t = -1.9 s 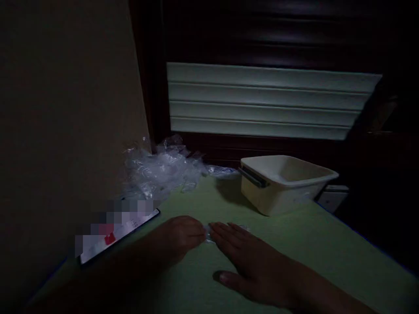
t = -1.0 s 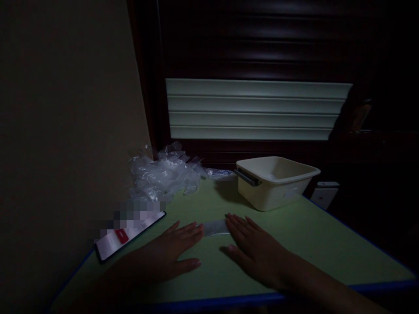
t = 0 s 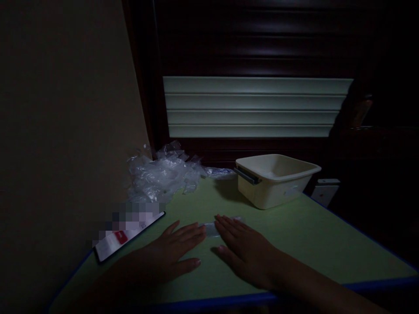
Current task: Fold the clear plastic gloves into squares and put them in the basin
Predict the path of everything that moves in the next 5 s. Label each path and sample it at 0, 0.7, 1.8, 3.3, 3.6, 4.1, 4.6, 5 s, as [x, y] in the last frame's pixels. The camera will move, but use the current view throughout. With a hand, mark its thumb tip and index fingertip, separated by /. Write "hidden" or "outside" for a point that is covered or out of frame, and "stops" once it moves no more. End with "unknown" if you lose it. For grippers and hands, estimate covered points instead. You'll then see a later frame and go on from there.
clear plastic glove: [212, 229] [217, 220] [212, 227] [216, 223] [218, 222] [217, 223] [216, 224] [215, 233]
left hand: [197, 265]/[209, 238] [200, 263]/[209, 238] [209, 246]/[215, 242] [210, 235]/[210, 233] [215, 238]/[220, 235] [205, 241]/[217, 232] [210, 232]/[212, 232] [208, 228]/[213, 228]
right hand: [216, 251]/[215, 223] [243, 238]/[232, 219] [227, 238]/[216, 238] [221, 236]/[218, 238] [221, 238]/[217, 241] [222, 239]/[216, 238] [219, 236]/[214, 231] [220, 231]/[218, 234]

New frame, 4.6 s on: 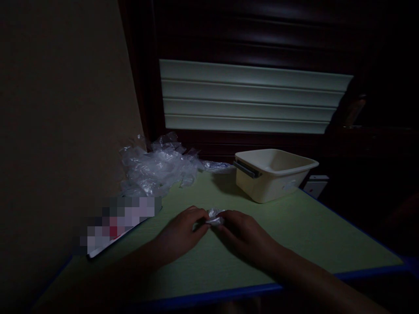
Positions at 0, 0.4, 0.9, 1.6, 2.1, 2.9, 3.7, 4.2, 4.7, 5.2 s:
clear plastic glove: [215, 217] [213, 227] [209, 231] [208, 224] [208, 216] [231, 179] [267, 164] [264, 174] [264, 176] [265, 172]
left hand: [208, 225]/[210, 226] [206, 221]/[211, 222] [205, 225]/[201, 227] [208, 211]/[202, 216] [207, 216]/[199, 212] [214, 193]/[216, 200] [226, 203]/[226, 197] [227, 204]/[227, 198] stops
right hand: [218, 229]/[213, 224] [219, 224]/[217, 228] [219, 227]/[221, 235] [211, 218]/[218, 228] [213, 210]/[211, 213] [239, 182]/[232, 184] [264, 163]/[263, 161] [261, 169]/[258, 168] [262, 169]/[259, 167] [231, 150]/[230, 154]

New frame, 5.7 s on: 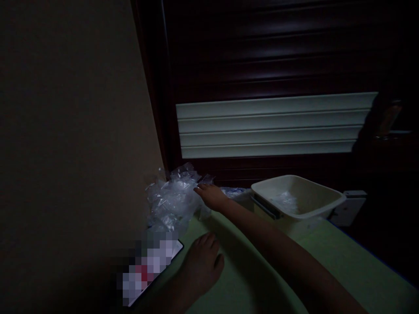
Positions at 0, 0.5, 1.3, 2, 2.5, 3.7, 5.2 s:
clear plastic glove: [203, 194] [202, 194] [221, 246] [222, 242] [228, 238] [220, 241] [240, 268]
left hand: [219, 256]/[221, 244] [221, 256]/[223, 247] [224, 237]/[220, 234] [209, 225]/[209, 232] [195, 220]/[199, 221] unknown
right hand: [198, 199]/[196, 192] [191, 194]/[190, 188] [224, 232]/[225, 237] [236, 228]/[236, 234] [242, 224]/[239, 229] [234, 227]/[238, 219] [244, 227]/[242, 216]

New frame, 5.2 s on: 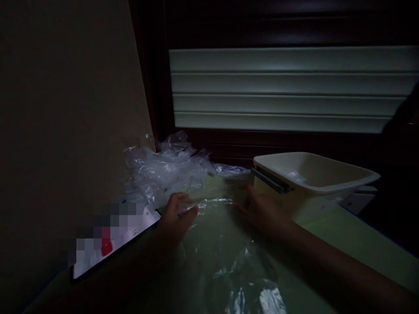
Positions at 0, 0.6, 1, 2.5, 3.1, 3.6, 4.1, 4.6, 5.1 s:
clear plastic glove: [226, 249] [223, 255] [229, 249] [229, 244] [229, 242] [230, 242] [229, 241] [228, 246] [228, 240]
left hand: [197, 207]/[188, 195] [212, 247]/[211, 219] [211, 246]/[212, 218] [205, 239]/[205, 214] unknown
right hand: [237, 204]/[236, 193] [217, 234]/[213, 211] [239, 229]/[236, 207] [256, 206]/[247, 206] [263, 203]/[251, 199] [251, 201]/[243, 200] [256, 205]/[250, 205] [250, 221]/[238, 215] [249, 226]/[234, 218]

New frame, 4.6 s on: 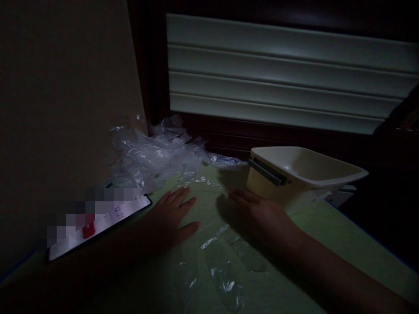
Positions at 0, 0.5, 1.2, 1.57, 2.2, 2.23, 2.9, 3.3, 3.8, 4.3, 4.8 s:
left hand: [196, 225]/[196, 201] [199, 223]/[201, 200] [195, 237]/[208, 233] [200, 239]/[203, 243] [205, 236]/[208, 229] [206, 236]/[208, 231] [211, 263]/[195, 265] [211, 256]/[201, 261] [205, 256]/[202, 261] [208, 273]/[206, 260] [207, 247]/[206, 253]
right hand: [240, 210]/[229, 204] [238, 215]/[225, 207] [216, 261]/[217, 276] [222, 226]/[225, 237] [238, 226]/[221, 219] [237, 227]/[220, 222] [229, 240]/[225, 245] [233, 233]/[226, 236] [228, 277]/[224, 284] [228, 257]/[224, 268] [227, 264]/[211, 247]

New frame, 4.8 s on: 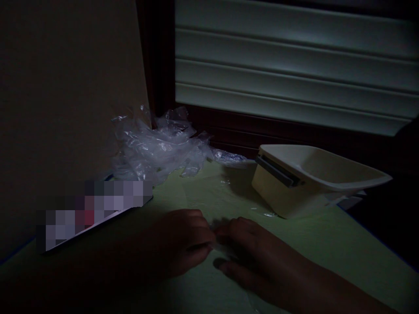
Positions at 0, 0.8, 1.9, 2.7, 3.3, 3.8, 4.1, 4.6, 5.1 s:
clear plastic glove: [220, 231] [220, 231] [224, 234] [224, 237] [224, 240] stops
left hand: [208, 246]/[207, 253] [196, 231]/[198, 237] [212, 263]/[202, 265] [214, 259]/[205, 265] [212, 265]/[211, 265] [215, 263]/[210, 267] [216, 269]/[207, 270] [218, 269]/[205, 271] [218, 268]/[208, 269]
right hand: [229, 266]/[213, 247] [227, 236]/[231, 227] [229, 237]/[212, 234] [241, 274]/[232, 278] [240, 270]/[235, 279] outside/[225, 273] [235, 269]/[227, 271] [236, 272]/[221, 270] [240, 297]/[222, 274]

